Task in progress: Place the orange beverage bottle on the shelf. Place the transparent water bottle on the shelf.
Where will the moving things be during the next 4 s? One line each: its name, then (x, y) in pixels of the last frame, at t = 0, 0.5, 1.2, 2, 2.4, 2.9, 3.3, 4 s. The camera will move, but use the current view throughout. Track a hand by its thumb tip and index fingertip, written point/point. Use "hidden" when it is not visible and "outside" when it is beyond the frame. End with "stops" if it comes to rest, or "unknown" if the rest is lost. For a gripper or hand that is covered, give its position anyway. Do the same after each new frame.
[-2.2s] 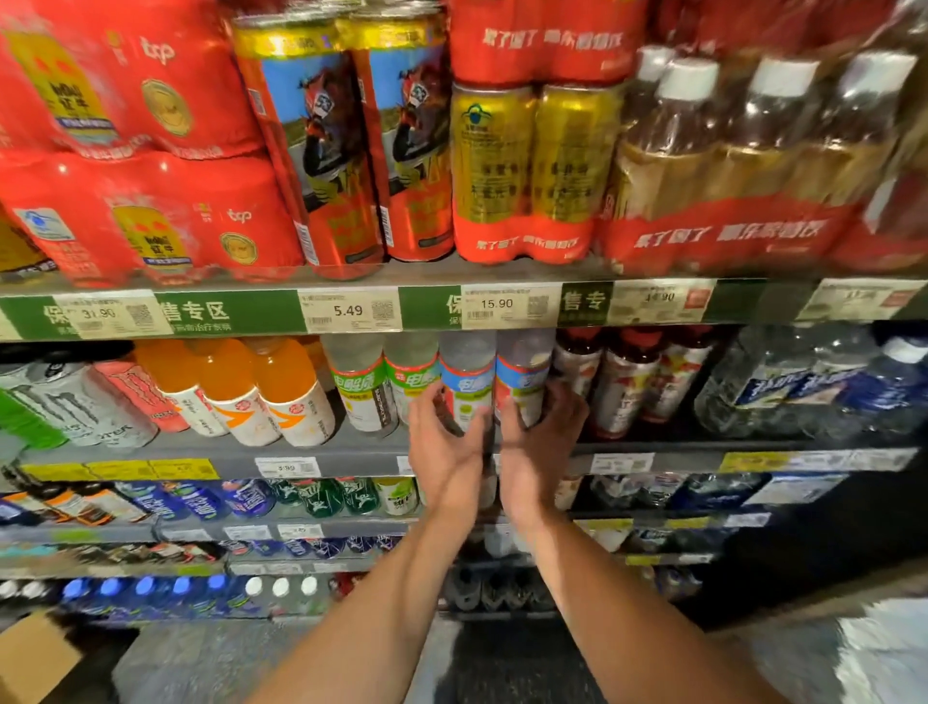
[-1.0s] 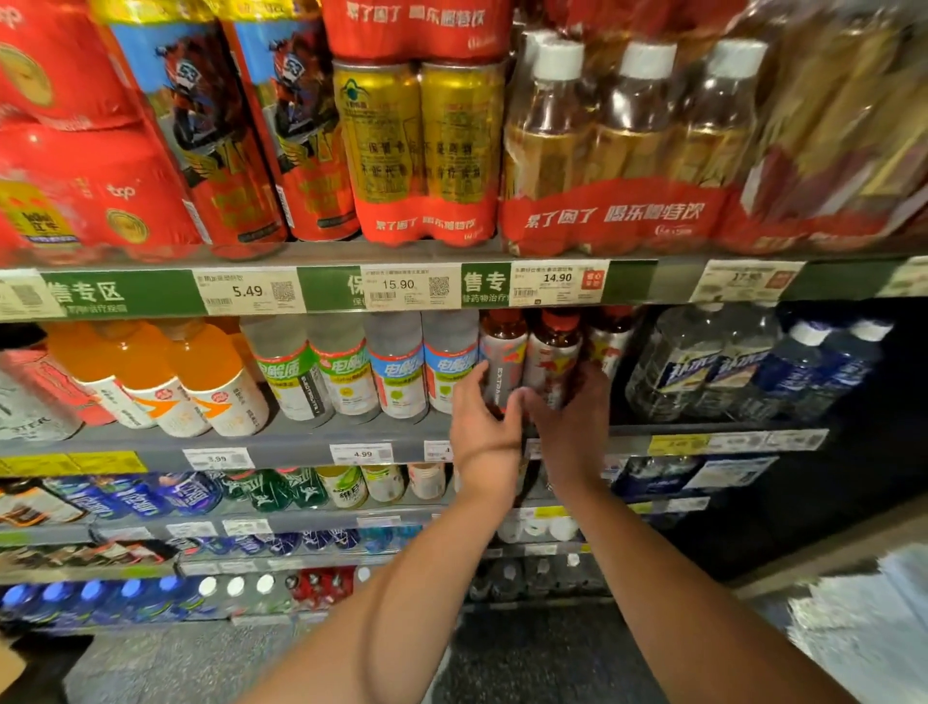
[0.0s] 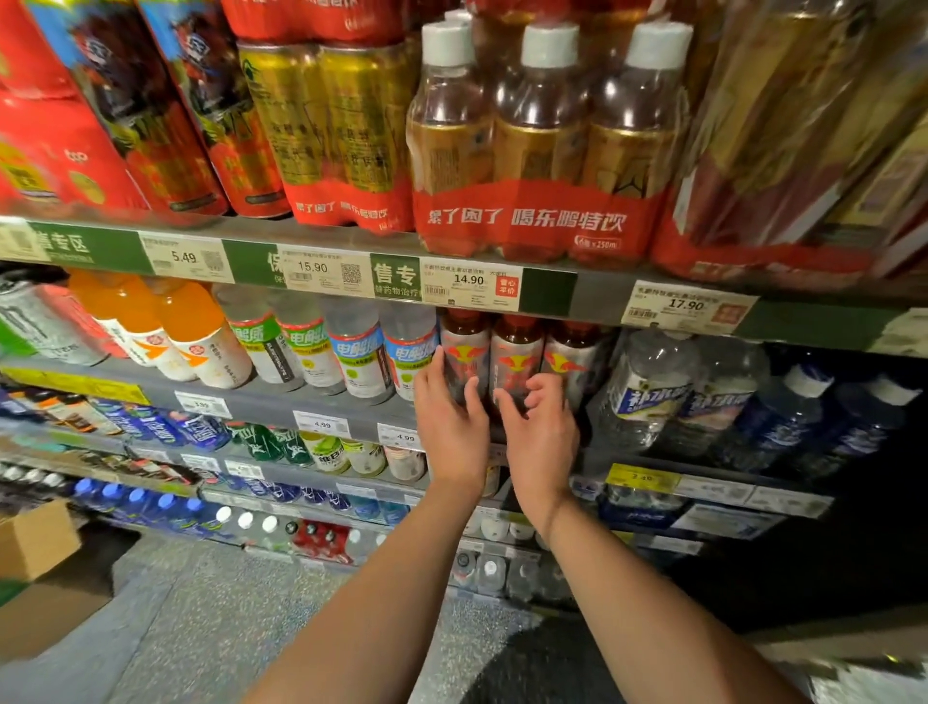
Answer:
white-capped bottle with dark blue label: (856, 427) (856, 427) (856, 427) (856, 427) (848, 426) (835, 421) stops
left hand: (471, 376)/(440, 348) (476, 374)/(441, 349) (471, 378)/(440, 352) (745, 467)/(712, 433) (786, 460)/(744, 415) (777, 450)/(742, 412) (721, 496)/(696, 468) (526, 537)/(511, 515)
right hand: (501, 390)/(529, 388) (535, 385)/(597, 361) (529, 384)/(585, 365) (820, 478)/(868, 471) (801, 455)/(871, 431) (793, 456)/(848, 418) (809, 515)/(848, 486) (584, 535)/(602, 530)

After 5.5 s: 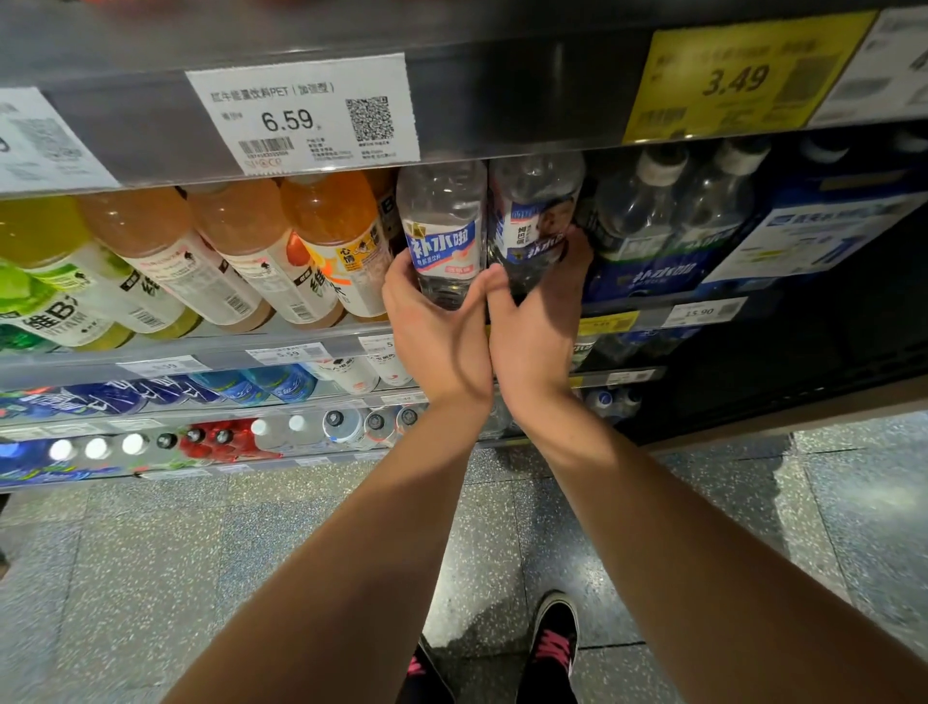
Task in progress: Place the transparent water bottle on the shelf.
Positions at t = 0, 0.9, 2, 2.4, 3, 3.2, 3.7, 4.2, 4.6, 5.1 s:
transparent water bottle with blue and pink label: (442, 232) (435, 233) (426, 228) (426, 228) (431, 228) (449, 234) (477, 229) (484, 230) (494, 232) (494, 232)
transparent water bottle with blue and pink label: (532, 221) (515, 227) (513, 226) (544, 234) (549, 229) (549, 229) (567, 237) (564, 230) stops
pinkish-orange beverage bottle with cherry label: (271, 257) (271, 257) (271, 257) (271, 257) (271, 257) (271, 257) (271, 257) (271, 257) (271, 257) (251, 246)
left hand: (495, 261)/(420, 248) (466, 280)/(404, 254) (464, 279)/(403, 257) (470, 269)/(399, 254) (477, 264)/(411, 245) (494, 282)/(430, 250) (516, 283)/(456, 241) (529, 282)/(454, 236) (352, 309)/(295, 296) (322, 289)/(239, 269)
right hand: (501, 268)/(569, 235) (513, 274)/(544, 261) (467, 281)/(561, 237) (505, 279)/(578, 265) (509, 270)/(587, 244) (506, 271)/(586, 244) (513, 285)/(588, 261) (524, 287)/(578, 273) (410, 326)/(437, 299) (313, 291)/(377, 245)

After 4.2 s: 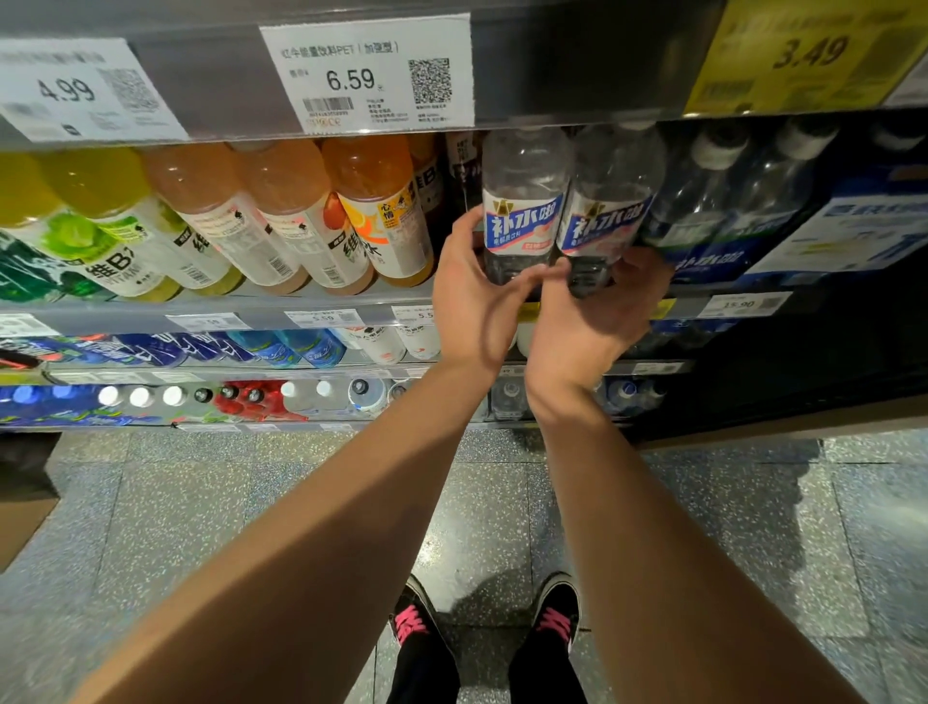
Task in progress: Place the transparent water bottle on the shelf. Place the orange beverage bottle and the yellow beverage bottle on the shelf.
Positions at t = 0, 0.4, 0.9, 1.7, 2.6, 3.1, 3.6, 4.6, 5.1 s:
orange beverage bottle: (381, 210) (381, 210) (380, 204) (405, 208) (405, 205) (429, 205) (441, 212) stops
pinkish-orange beverage bottle with cherry label: (310, 222) (310, 222) (314, 207) (327, 209) (331, 206) (350, 204) (349, 211) stops
pinkish-orange beverage bottle with cherry label: (232, 225) (232, 225) (232, 225) (232, 225) (232, 225) (232, 225) (232, 225) (237, 209) (248, 204)
yellow beverage bottle: (149, 228) (149, 228) (149, 228) (149, 228) (149, 228) (149, 228) (149, 228) (178, 204) (181, 205)
left hand: (565, 262)/(493, 212) (389, 278)/(335, 262) (360, 257)/(283, 233) (372, 274)/(311, 227) (374, 272)/(320, 226) (386, 277)/(345, 225) (375, 278)/(326, 221) (226, 254)/(151, 216) (237, 266)/(159, 218)
right hand: (560, 267)/(616, 256) (444, 298)/(472, 274) (352, 258)/(416, 217) (391, 273)/(447, 221) (373, 261)/(438, 207) (405, 273)/(455, 223) (420, 287)/(464, 251) (213, 269)/(270, 215) (234, 270)/(287, 218)

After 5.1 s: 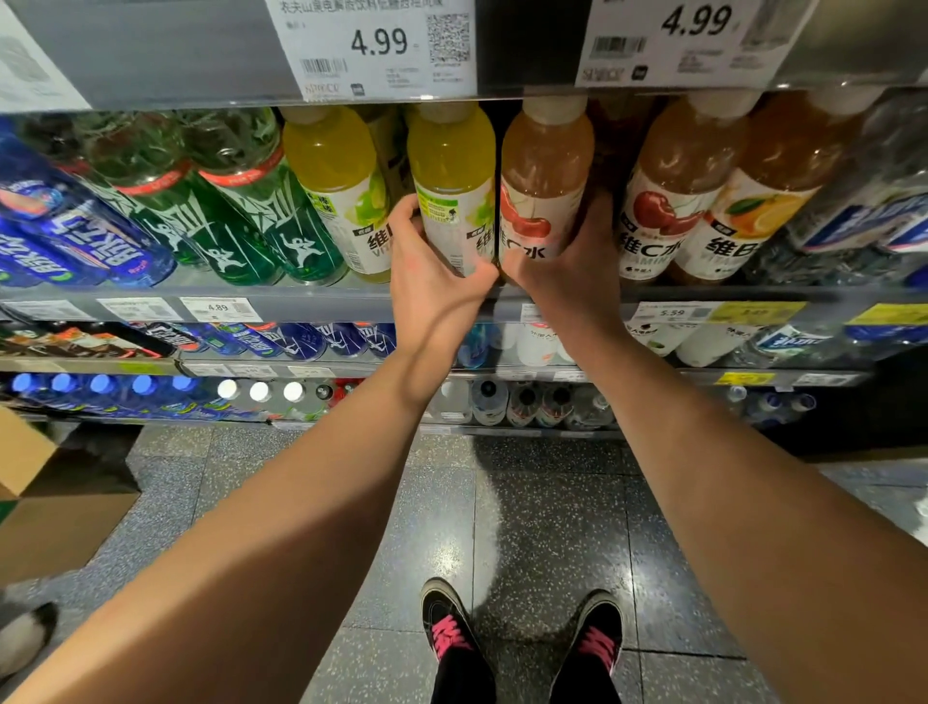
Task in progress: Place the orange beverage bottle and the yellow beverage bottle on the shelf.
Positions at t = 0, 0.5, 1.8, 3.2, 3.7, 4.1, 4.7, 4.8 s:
pinkish-orange beverage bottle with cherry label: (541, 186) (542, 188) (598, 191) (595, 220) stops
yellow beverage bottle: (454, 186) (458, 186) (513, 184) (520, 212) stops
yellow beverage bottle: (345, 196) (345, 196) (345, 196) (445, 192) (482, 221) stops
green beverage bottle with red ring: (273, 203) (273, 203) (273, 203) (273, 203) (273, 203) (281, 193) (308, 201) (308, 202)
green beverage bottle with red ring: (196, 206) (196, 206) (196, 206) (196, 206) (196, 206) (197, 191) (223, 198) (215, 204)
left hand: (498, 253)/(417, 200) (512, 255)/(434, 207) (534, 265)/(486, 210) (454, 259)/(410, 212) (236, 268)/(181, 254) (244, 234)/(191, 198) (266, 237)/(218, 206) (231, 252)/(188, 216)
right hand: (505, 257)/(558, 203) (494, 257)/(565, 209) (544, 247)/(621, 234) (451, 282)/(466, 257) (316, 288)/(336, 263) (272, 247)/(320, 207) (273, 237)/(346, 209) (278, 243)/(346, 213)

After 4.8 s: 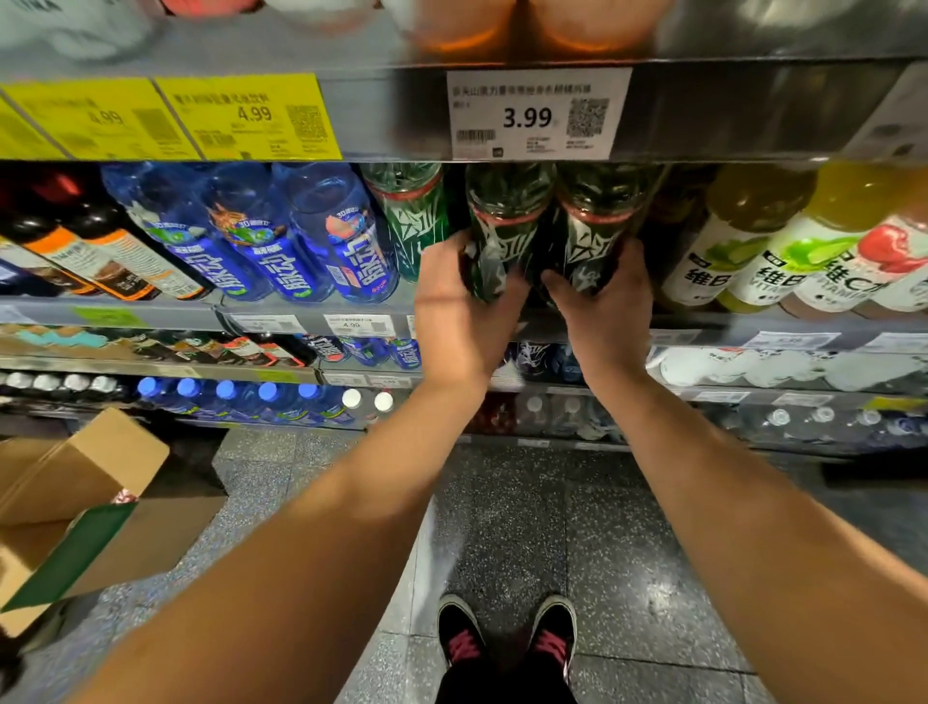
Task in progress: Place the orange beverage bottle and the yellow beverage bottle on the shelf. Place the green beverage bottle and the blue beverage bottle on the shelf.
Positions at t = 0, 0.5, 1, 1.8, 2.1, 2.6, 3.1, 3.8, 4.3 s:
left hand: (507, 275)/(467, 239) (452, 239)/(380, 225) (460, 254)/(404, 234) (341, 301)/(296, 280) (303, 279)/(244, 255) (292, 262)/(235, 241) (299, 268)/(245, 240) (236, 257)/(168, 234) (231, 277)/(174, 248)
right hand: (543, 267)/(599, 238) (544, 265)/(604, 239) (544, 269)/(603, 244) (444, 329)/(486, 303) (334, 290)/(384, 246) (325, 269)/(386, 233) (316, 266)/(387, 229) (320, 266)/(402, 226) (318, 264)/(395, 225)

